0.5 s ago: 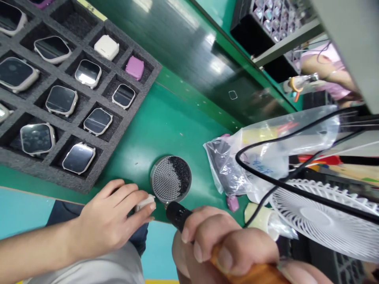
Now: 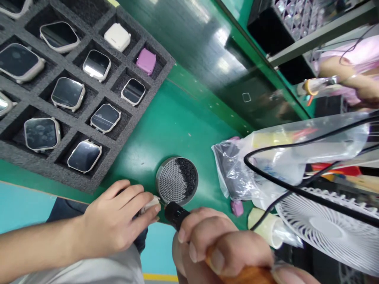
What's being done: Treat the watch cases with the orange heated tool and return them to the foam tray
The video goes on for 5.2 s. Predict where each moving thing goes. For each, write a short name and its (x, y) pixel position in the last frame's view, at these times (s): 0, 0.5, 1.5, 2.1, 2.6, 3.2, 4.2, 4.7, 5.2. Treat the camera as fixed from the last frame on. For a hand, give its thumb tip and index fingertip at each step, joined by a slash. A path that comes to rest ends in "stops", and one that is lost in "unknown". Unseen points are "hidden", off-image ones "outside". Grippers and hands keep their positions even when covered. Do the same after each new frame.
orange electric tool with black tip: (231, 268) (172, 213) (319, 276) (244, 267) (171, 208) (293, 281) (263, 281) (236, 259) (168, 203)
left hand: (150, 215)/(159, 208) (151, 216)/(157, 207) (141, 217)/(156, 208) (151, 218)/(157, 207) (150, 214)/(157, 206) (148, 219)/(157, 206) (150, 215)/(159, 205) (146, 210)/(158, 204) (146, 210)/(158, 202)
right hand: outside/(225, 249) (258, 283)/(206, 270) outside/(296, 238) outside/(267, 270) (250, 256)/(203, 264) outside/(332, 273) outside (251, 260)/(214, 262) (245, 250)/(200, 255)

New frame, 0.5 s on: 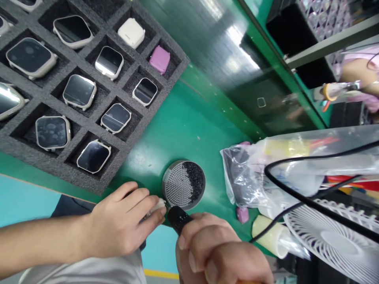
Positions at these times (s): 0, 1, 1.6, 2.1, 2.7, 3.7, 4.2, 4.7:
orange electric tool with black tip: (182, 221) outside outside (182, 217) outside outside (254, 279) (178, 211)
left hand: (156, 219)/(163, 210) (147, 220)/(162, 211) (157, 222)/(164, 211) (156, 218)/(164, 210) (154, 222)/(164, 210) (156, 218)/(165, 208) (152, 213)/(164, 207) (152, 213)/(164, 206)
right hand: outside outside/(326, 264) outside (273, 280)/(218, 281) unknown

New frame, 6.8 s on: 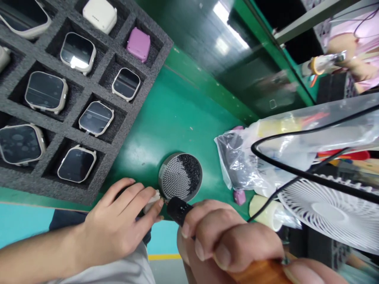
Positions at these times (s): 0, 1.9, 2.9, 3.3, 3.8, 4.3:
orange electric tool with black tip: (252, 273) (300, 279) hidden hidden hidden hidden
white watch case: (152, 200) outside outside outside stops
white watch case: (99, 14) hidden (107, 17) (130, 116) (151, 207) (156, 209)
left hand: (154, 215)/(161, 203) (108, 15)/outside (144, 32)/outside unknown
right hand: outside/(236, 272) outside/(293, 256) unknown

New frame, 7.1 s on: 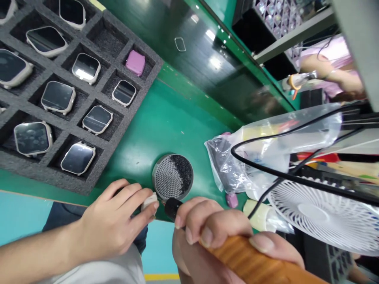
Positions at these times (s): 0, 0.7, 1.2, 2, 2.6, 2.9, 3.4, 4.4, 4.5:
orange electric tool with black tip: (249, 262) (219, 249) (312, 275) (290, 253) (243, 269) (237, 269) (232, 265) (214, 251) (213, 251)
white watch case: (150, 201) (148, 201) (146, 199) (146, 197) (142, 191) (143, 193) (144, 193) (141, 199) (142, 199)
left hand: (146, 215)/(156, 205) (146, 216)/(156, 204) (136, 216)/(155, 199) (139, 211)/(155, 199) (149, 205)/(153, 194) (147, 200)/(151, 198) (147, 199)/(150, 198) (137, 210)/(150, 202) (137, 210)/(150, 203)
right hand: (275, 273)/(259, 251) (241, 267)/(194, 242) unknown

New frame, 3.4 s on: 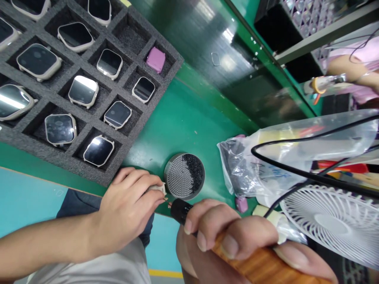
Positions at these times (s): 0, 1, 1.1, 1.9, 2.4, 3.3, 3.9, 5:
orange electric tool with black tip: (261, 267) (242, 250) (240, 251) (347, 276) (343, 258) (283, 254) (244, 249) hidden
white watch case: (158, 189) (154, 195) (155, 195) (156, 195) (156, 194) (157, 193) (156, 192) (133, 32)
left hand: (161, 196)/(164, 195) (150, 205)/(163, 199) (150, 205)/(162, 199) (143, 203)/(164, 195) (161, 208)/(164, 194) (149, 207)/(164, 197) (154, 207)/(165, 196) (139, 40)/(144, 49)
right hand: outside/(291, 263) (269, 264)/(262, 250) (253, 251)/(236, 247) unknown

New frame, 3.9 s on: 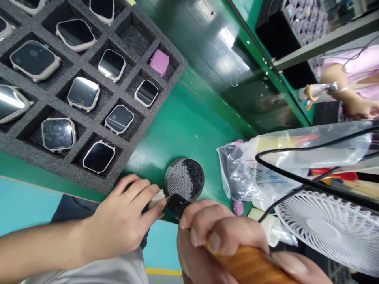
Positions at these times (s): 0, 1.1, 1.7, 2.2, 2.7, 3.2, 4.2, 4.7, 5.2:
orange electric tool with black tip: (249, 266) hidden hidden hidden outside (355, 278) (281, 279) (249, 268) (246, 270)
white watch case: (156, 198) (138, 35) hidden hidden (137, 37) stops
purple watch case: (159, 62) (159, 62) (159, 62) (194, 65) (157, 199) (156, 199) (158, 202) stops
left hand: (153, 213)/(164, 202) (145, 43)/(149, 52) (169, 66)/(157, 45) (213, 84)/(171, 63) (143, 220)/(165, 209) (151, 210)/(167, 203) (155, 215)/(168, 205) stops

